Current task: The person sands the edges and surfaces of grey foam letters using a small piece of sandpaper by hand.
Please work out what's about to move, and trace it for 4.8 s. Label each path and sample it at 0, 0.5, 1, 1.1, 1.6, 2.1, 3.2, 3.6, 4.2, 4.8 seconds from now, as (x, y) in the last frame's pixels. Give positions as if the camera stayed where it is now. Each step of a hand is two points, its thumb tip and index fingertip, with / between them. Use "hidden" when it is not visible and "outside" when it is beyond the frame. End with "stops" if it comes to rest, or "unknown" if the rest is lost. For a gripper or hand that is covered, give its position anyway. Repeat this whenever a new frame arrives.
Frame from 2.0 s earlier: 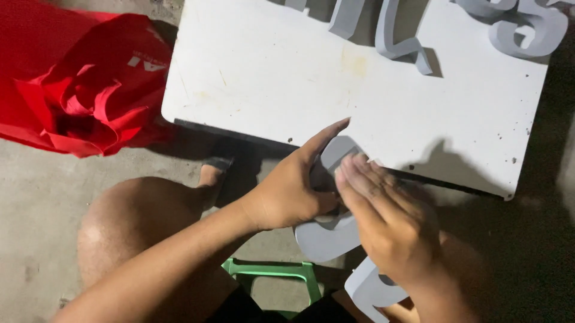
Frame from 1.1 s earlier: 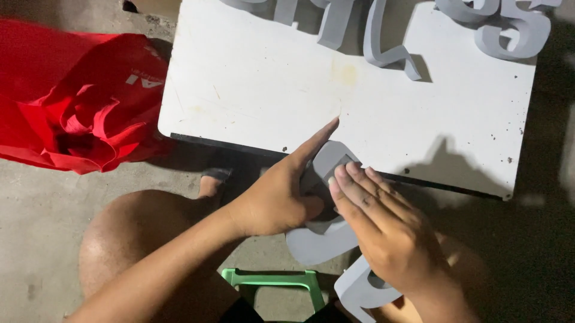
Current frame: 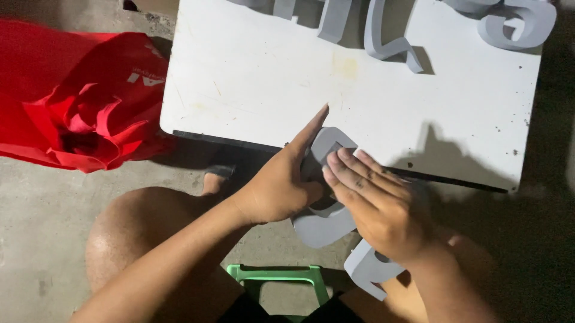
large grey foam letter S: (358, 214) (370, 201) (365, 207) (361, 204) (359, 203) (364, 202) (364, 210) (371, 206) (368, 200) (362, 202)
small dark grey sandpaper piece: (338, 160) (398, 150) (369, 163) (368, 164) (368, 159) (382, 153) (368, 170) (379, 154) (382, 151) (373, 147)
left hand: (318, 191)/(328, 106) (323, 188)/(338, 103) (322, 193)/(344, 112) (324, 190)/(343, 112) (319, 190)/(340, 106) (327, 194)/(348, 110) (333, 194)/(347, 112) (338, 195)/(351, 116) (327, 194)/(352, 116) (324, 192)/(351, 117)
right hand: (346, 190)/(324, 171) (412, 183)/(399, 155) (349, 169)/(383, 141) (347, 164)/(373, 171) (341, 160)/(385, 122) (362, 149)/(419, 86) (349, 164)/(387, 100) (363, 143)/(420, 89) (360, 148)/(421, 91) (354, 139)/(412, 91)

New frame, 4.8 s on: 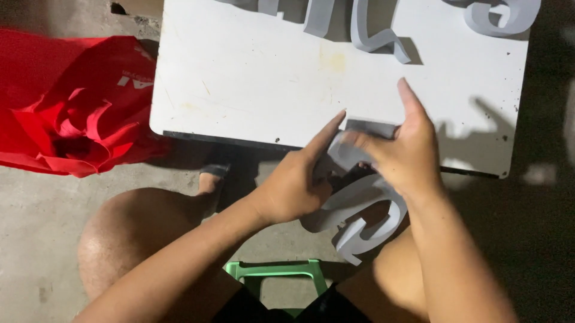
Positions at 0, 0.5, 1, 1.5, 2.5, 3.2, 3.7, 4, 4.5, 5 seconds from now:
large grey foam letter S: (358, 196) (352, 199) (366, 187) (378, 211) (352, 203) (352, 201) (351, 201) (354, 198) (352, 197) (365, 189)
small dark grey sandpaper piece: (367, 140) (347, 152) (425, 107) (421, 108) (358, 157) (349, 165) (341, 175) (343, 164) (341, 162) (429, 116)
left hand: (319, 188)/(343, 111) (317, 184)/(335, 108) (313, 178)/(332, 98) (346, 169)/(351, 119) (309, 127)/(343, 124) (303, 129)/(341, 121) (300, 129)/(335, 121) (299, 126)/(335, 119) (298, 127)/(332, 115) (355, 188)/(344, 104)
right hand: (348, 133)/(405, 82) (324, 158)/(379, 92) (419, 86)/(447, 65) (428, 101)/(437, 101) (346, 155)/(372, 96) (347, 159)/(380, 84) (333, 174)/(357, 91) (344, 165)/(364, 87) (333, 163)/(369, 86) (441, 118)/(446, 108)

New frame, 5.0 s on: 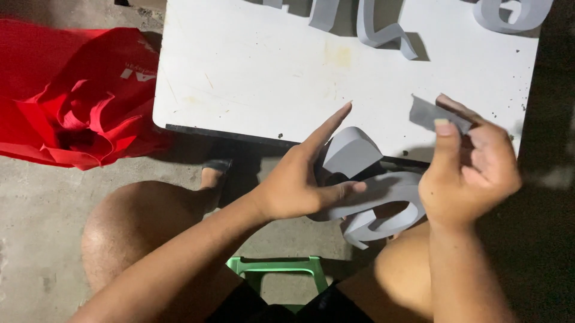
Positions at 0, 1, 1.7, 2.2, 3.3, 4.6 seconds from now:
large grey foam letter S: (370, 190) (365, 191) (389, 178) (373, 205) (338, 136) (309, 104)
small dark grey sandpaper piece: (437, 117) (323, 157) (477, 99) (451, 162) (514, 94) (349, 159)
left hand: (360, 189)/(350, 104) (314, 180)/(321, 110) (314, 105)/(339, 87) (341, 135)/(362, 164) (339, 164)/(343, 151) (311, 137)/(305, 120)
right hand: (449, 119)/(454, 109) (344, 169)/(325, 162) (485, 103)/(470, 100) (455, 170)/(437, 177) (511, 114)/(507, 136) (346, 150)/(348, 149)

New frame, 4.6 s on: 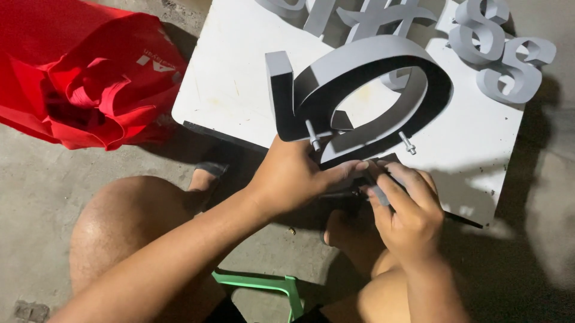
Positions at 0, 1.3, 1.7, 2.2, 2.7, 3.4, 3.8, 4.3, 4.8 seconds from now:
large grey foam letter S: (359, 135) (372, 143) (363, 140) (371, 142) (368, 135) (373, 148) (374, 147) (369, 141) (364, 138)
small dark grey sandpaper piece: (377, 190) (383, 174) (367, 175) (375, 173) (397, 161) (361, 178) (391, 169) (380, 172) (374, 173)
left hand: (357, 165)/(350, 147) (358, 156)/(337, 149) (355, 158)/(332, 139) (351, 164)/(330, 143) (352, 163)/(328, 147) (360, 171)/(329, 172) (370, 170)/(332, 178) (350, 169)/(324, 169) (354, 168)/(327, 158)
right hand: (376, 181)/(379, 180) (391, 177)/(383, 180) (354, 185)/(356, 187) (374, 179)/(371, 190) (399, 169)/(390, 176) (356, 189)/(356, 200) (386, 179)/(392, 196) (377, 176)/(372, 178) (369, 184)/(366, 189)

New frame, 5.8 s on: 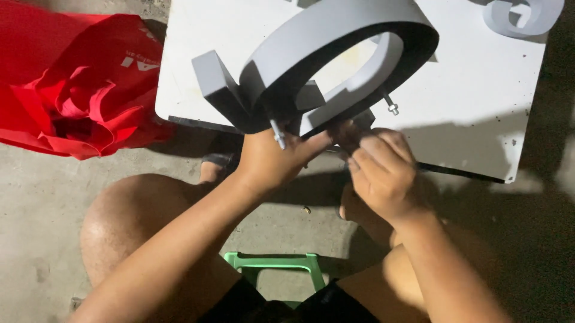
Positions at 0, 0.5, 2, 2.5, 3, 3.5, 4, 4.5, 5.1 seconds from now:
large grey foam letter S: (337, 99) (295, 114) (338, 198) (351, 207) (334, 212) (338, 225) (355, 198) (355, 179) (345, 192)
small dark grey sandpaper piece: (350, 139) (468, 117) (431, 151) (425, 157) (410, 156) (387, 183) (441, 169) (467, 176) (398, 168)
left hand: (313, 139)/(302, 122) (333, 147)/(305, 112) (328, 193)/(325, 164) (353, 217)/(348, 183) (334, 218)/(356, 204) (351, 233)/(372, 225) (346, 276)/(369, 160) (325, 233)/(340, 181) (370, 262)/(352, 205)
right hand: (348, 154)/(353, 155) (452, 121)/(476, 112) (401, 133)/(444, 126) (400, 144)/(422, 134) (394, 144)/(399, 146) (388, 191)/(373, 191) (445, 172)/(428, 174) (459, 174)/(445, 170) (380, 156)/(386, 146)

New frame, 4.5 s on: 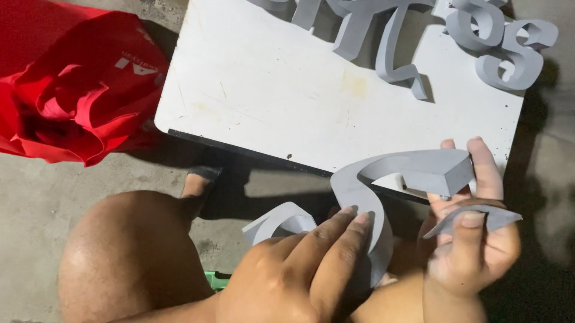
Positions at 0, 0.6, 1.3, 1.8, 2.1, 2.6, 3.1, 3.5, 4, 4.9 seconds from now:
large grey foam letter S: (367, 211) (353, 222) (378, 215) (375, 212) (368, 207) (382, 203) (377, 201) (379, 198) (381, 199) (378, 194)
small dark grey sandpaper piece: (473, 218) (404, 201) (440, 188) (436, 178) (397, 178) (422, 171) (416, 169) (429, 161) (426, 168) (432, 164)
left hand: (340, 267)/(358, 214) (383, 301)/(367, 240) (406, 289)/(392, 230) (373, 267)/(391, 220) (395, 262)/(382, 209) (410, 260)/(397, 209) (402, 252)/(388, 196) (397, 240)/(387, 189) (395, 239)/(387, 190) (393, 225)/(384, 187)
right hand: (469, 216)/(449, 209) (387, 189)/(392, 179) (442, 175)/(453, 148) (445, 163)/(444, 144) (384, 168)/(394, 191) (411, 155)/(419, 145) (406, 156)/(405, 166) (426, 145)/(419, 155) (416, 153)/(432, 190) (421, 145)/(451, 193)

